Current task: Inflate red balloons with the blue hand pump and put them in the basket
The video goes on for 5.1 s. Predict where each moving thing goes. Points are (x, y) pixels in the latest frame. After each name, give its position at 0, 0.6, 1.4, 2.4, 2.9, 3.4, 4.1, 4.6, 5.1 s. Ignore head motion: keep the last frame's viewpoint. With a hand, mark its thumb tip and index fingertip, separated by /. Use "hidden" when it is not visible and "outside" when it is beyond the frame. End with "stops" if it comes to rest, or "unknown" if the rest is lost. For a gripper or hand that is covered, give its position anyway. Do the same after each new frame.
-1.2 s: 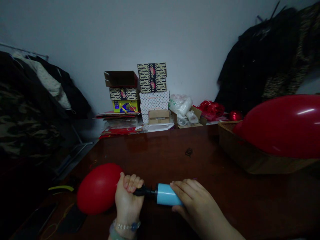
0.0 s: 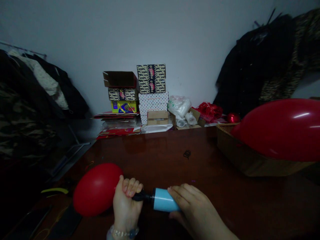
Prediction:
red balloon: (98, 189) (67, 192) (84, 183) (97, 186) (77, 185) (91, 187) (75, 195) (95, 189) (76, 199)
blue hand pump: (162, 199) (165, 191) (159, 192) (155, 193) (163, 189) (159, 195) (167, 196) (157, 203) (165, 197)
left hand: (127, 175)/(123, 191) (106, 173)/(101, 188) (117, 171)/(113, 185) (125, 171)/(122, 185) (110, 172)/(105, 184) (122, 175)/(118, 189) (112, 176)/(107, 190) (125, 178)/(121, 193) (113, 175)/(108, 190)
right hand: (172, 213)/(167, 191) (180, 200)/(173, 182) (173, 203)/(164, 185) (169, 203)/(161, 187) (178, 196)/(168, 181) (173, 202)/(165, 187) (180, 204)/(173, 186) (170, 214)/(163, 194) (178, 209)/(170, 189)

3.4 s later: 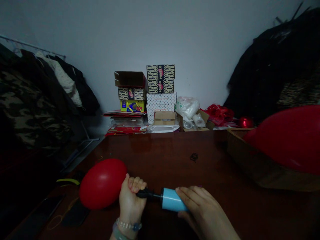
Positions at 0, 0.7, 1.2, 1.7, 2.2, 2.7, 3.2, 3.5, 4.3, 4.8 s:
red balloon: (103, 183) (89, 190) (107, 185) (89, 193) (104, 191) (102, 185) (104, 193) (108, 188) (92, 194) (99, 190)
blue hand pump: (170, 199) (178, 201) (168, 207) (176, 202) (172, 204) (172, 205) (174, 204) (170, 205) (177, 199) (167, 205)
left hand: (132, 174)/(128, 188) (123, 174)/(117, 188) (135, 177)/(131, 192) (124, 174)/(119, 188) (134, 176)/(130, 190) (131, 174)/(128, 189) (133, 175)/(129, 188) (137, 176)/(134, 191) (123, 175)/(119, 188) (134, 175)/(130, 192)
right hand: (184, 208)/(176, 191) (193, 212)/(185, 192) (181, 221)/(174, 198) (191, 217)/(182, 194) (185, 216)/(177, 195) (187, 220)/(178, 198) (191, 214)/(182, 194) (182, 221)/(174, 199) (193, 211)/(184, 191) (183, 222)/(174, 200)

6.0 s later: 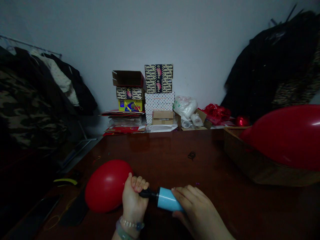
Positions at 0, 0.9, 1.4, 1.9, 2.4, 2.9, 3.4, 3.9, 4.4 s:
red balloon: (109, 185) (95, 190) (102, 185) (87, 186) (101, 185) (83, 187) (93, 189) (96, 183) (82, 190)
blue hand pump: (166, 199) (174, 195) (165, 200) (174, 195) (167, 197) (169, 197) (168, 195) (163, 198) (171, 192)
left hand: (135, 173)/(132, 186) (126, 172)/(122, 185) (134, 172)/(131, 187) (123, 170)/(118, 183) (132, 173)/(128, 186) (121, 170)/(118, 184) (126, 170)/(123, 184) (131, 171)/(128, 186) (120, 170)/(116, 183)
right hand: (180, 212)/(171, 192) (188, 204)/(180, 188) (179, 215)/(171, 196) (187, 205)/(181, 188) (181, 207)/(174, 191) (181, 208)/(176, 189) (180, 205)/(175, 188) (174, 210)/(169, 192) (185, 203)/(179, 185)

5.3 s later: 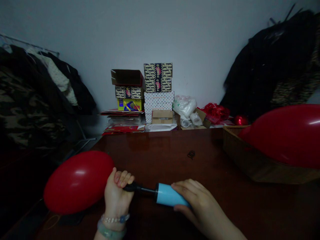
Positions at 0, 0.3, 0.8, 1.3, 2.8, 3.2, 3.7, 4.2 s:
red balloon: (79, 182) (75, 187) (96, 181) (79, 184) (85, 186) (95, 184) (86, 184) (86, 186)
blue hand pump: (165, 195) (169, 190) (161, 197) (165, 195) (168, 194) (163, 198) (162, 197) (167, 194)
left hand: (120, 168)/(115, 182) (116, 167)/(111, 181) (129, 169)/(125, 185) (118, 168)/(111, 182) (121, 169)/(116, 181) (131, 171)/(126, 185) (124, 168)/(119, 182) (123, 169)/(118, 182)
right hand: (177, 206)/(172, 188) (182, 201)/(177, 183) (172, 208)/(166, 191) (178, 207)/(173, 188) (181, 206)/(175, 189) (175, 212)/(168, 193) (174, 210)/(169, 191) (179, 206)/(173, 188)

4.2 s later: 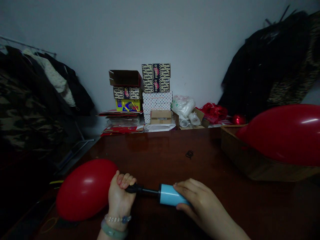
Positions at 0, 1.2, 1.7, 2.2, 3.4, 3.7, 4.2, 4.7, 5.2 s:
red balloon: (87, 189) (82, 185) (80, 190) (95, 184) (95, 187) (88, 181) (83, 185) (96, 185) (88, 182)
blue hand pump: (167, 195) (162, 197) (169, 193) (161, 199) (162, 197) (161, 198) (167, 196) (163, 197) (164, 197)
left hand: (124, 171)/(118, 184) (125, 171)/(121, 185) (121, 170)/(117, 183) (130, 172)/(128, 187) (129, 171)/(125, 185) (125, 169)/(121, 184) (121, 170)/(116, 184) (129, 172)/(125, 187) (123, 170)/(119, 185)
right hand: (178, 206)/(172, 189) (175, 211)/(166, 189) (182, 203)/(173, 186) (173, 214)/(164, 193) (174, 211)/(165, 190) (173, 213)/(165, 192) (178, 206)/(170, 189) (174, 209)/(166, 191) (175, 210)/(168, 190)

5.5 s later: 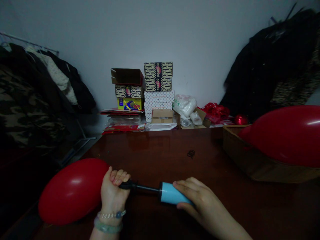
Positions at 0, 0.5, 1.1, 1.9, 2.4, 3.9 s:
red balloon: (74, 191) (94, 183) (84, 182) (99, 179) (83, 179) (87, 184)
blue hand pump: (167, 193) (162, 195) (165, 195) (160, 197) (165, 195) (167, 196)
left hand: (116, 167)/(111, 181) (129, 168)/(125, 182) (121, 166)/(115, 179) (131, 169)/(126, 184) (119, 167)/(114, 180) (122, 168)/(117, 180)
right hand: (180, 204)/(172, 185) (172, 207)/(165, 188) (178, 210)/(169, 189) (170, 210)/(162, 191) (177, 209)/(168, 190) (179, 208)/(170, 190)

